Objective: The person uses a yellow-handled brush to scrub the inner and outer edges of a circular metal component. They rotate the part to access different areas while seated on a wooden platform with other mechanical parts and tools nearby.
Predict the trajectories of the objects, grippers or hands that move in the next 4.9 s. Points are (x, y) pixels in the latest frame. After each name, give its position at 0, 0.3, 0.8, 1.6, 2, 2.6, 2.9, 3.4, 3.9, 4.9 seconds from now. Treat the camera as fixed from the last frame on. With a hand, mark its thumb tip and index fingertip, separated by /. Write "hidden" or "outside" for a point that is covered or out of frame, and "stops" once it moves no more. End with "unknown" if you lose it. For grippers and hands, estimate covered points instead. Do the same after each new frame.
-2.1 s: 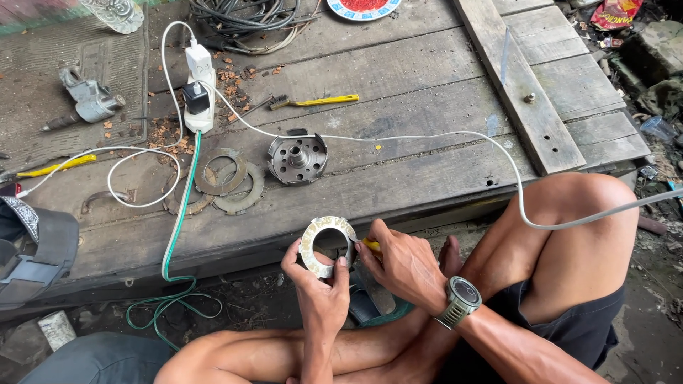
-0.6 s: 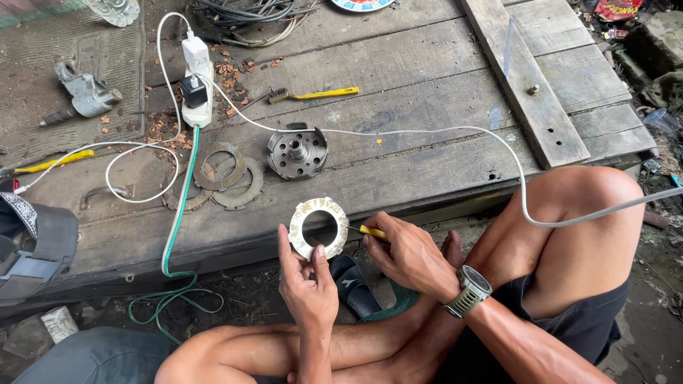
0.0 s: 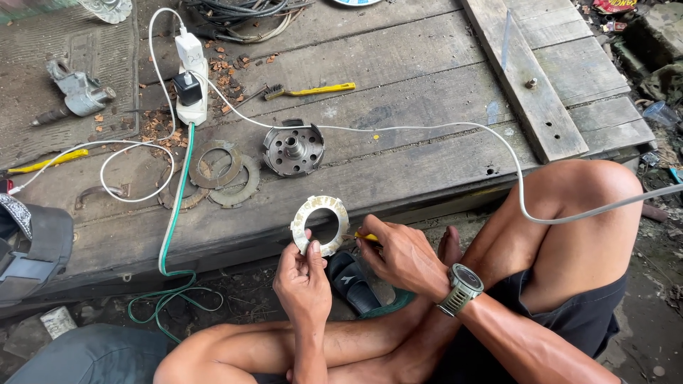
small yellow-handled tool: (368, 237) (361, 240) (356, 236) (357, 235) (355, 245) (351, 248) (349, 248) (350, 243) (351, 240) (348, 246)
left hand: (313, 245)/(309, 234) (310, 245)/(312, 253) (305, 246)/(305, 252) (305, 245)/(305, 255) (306, 247)/(306, 252) (307, 246)/(307, 255) (308, 246)/(308, 253) (309, 246)/(308, 255) (309, 245)/(310, 258) (312, 246)/(311, 260)
right hand: (360, 243)/(368, 236) (357, 246)/(365, 242) (359, 244)/(370, 243) (358, 243)/(368, 241) (355, 253)/(362, 249) (352, 256)/(360, 252) (353, 257)/(361, 255) (354, 251)/(365, 251) (353, 249)/(364, 249) (353, 255)/(363, 255)

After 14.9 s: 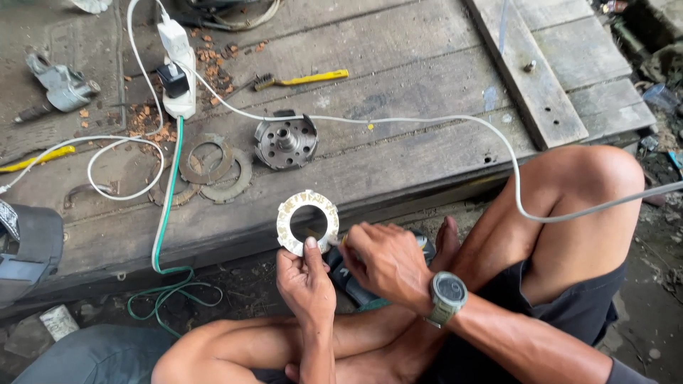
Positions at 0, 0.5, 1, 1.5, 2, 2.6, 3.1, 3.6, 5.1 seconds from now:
left hand: (309, 241)/(310, 263) (309, 242)/(309, 262) (309, 243)/(309, 265) (308, 242)/(309, 265) (309, 242)/(310, 264) (309, 242)/(310, 263) (322, 244)/(309, 255) (320, 243)/(308, 250) (318, 243)/(308, 247)

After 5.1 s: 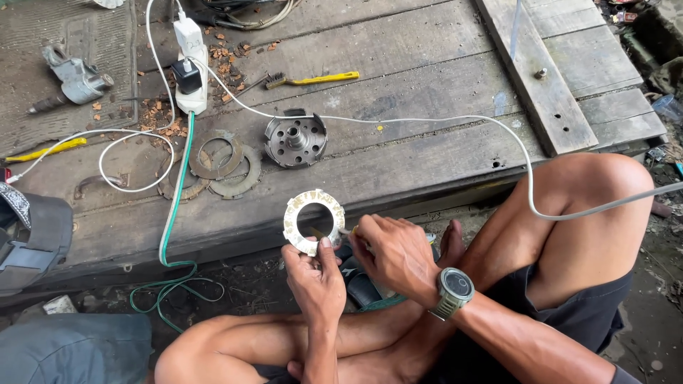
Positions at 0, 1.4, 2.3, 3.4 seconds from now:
small yellow-handled tool: (353, 230) (354, 233) (353, 239) (367, 232)
left hand: (325, 242)/(315, 245) (323, 242)/(314, 242) (323, 243)/(316, 241) (318, 240)/(304, 226)

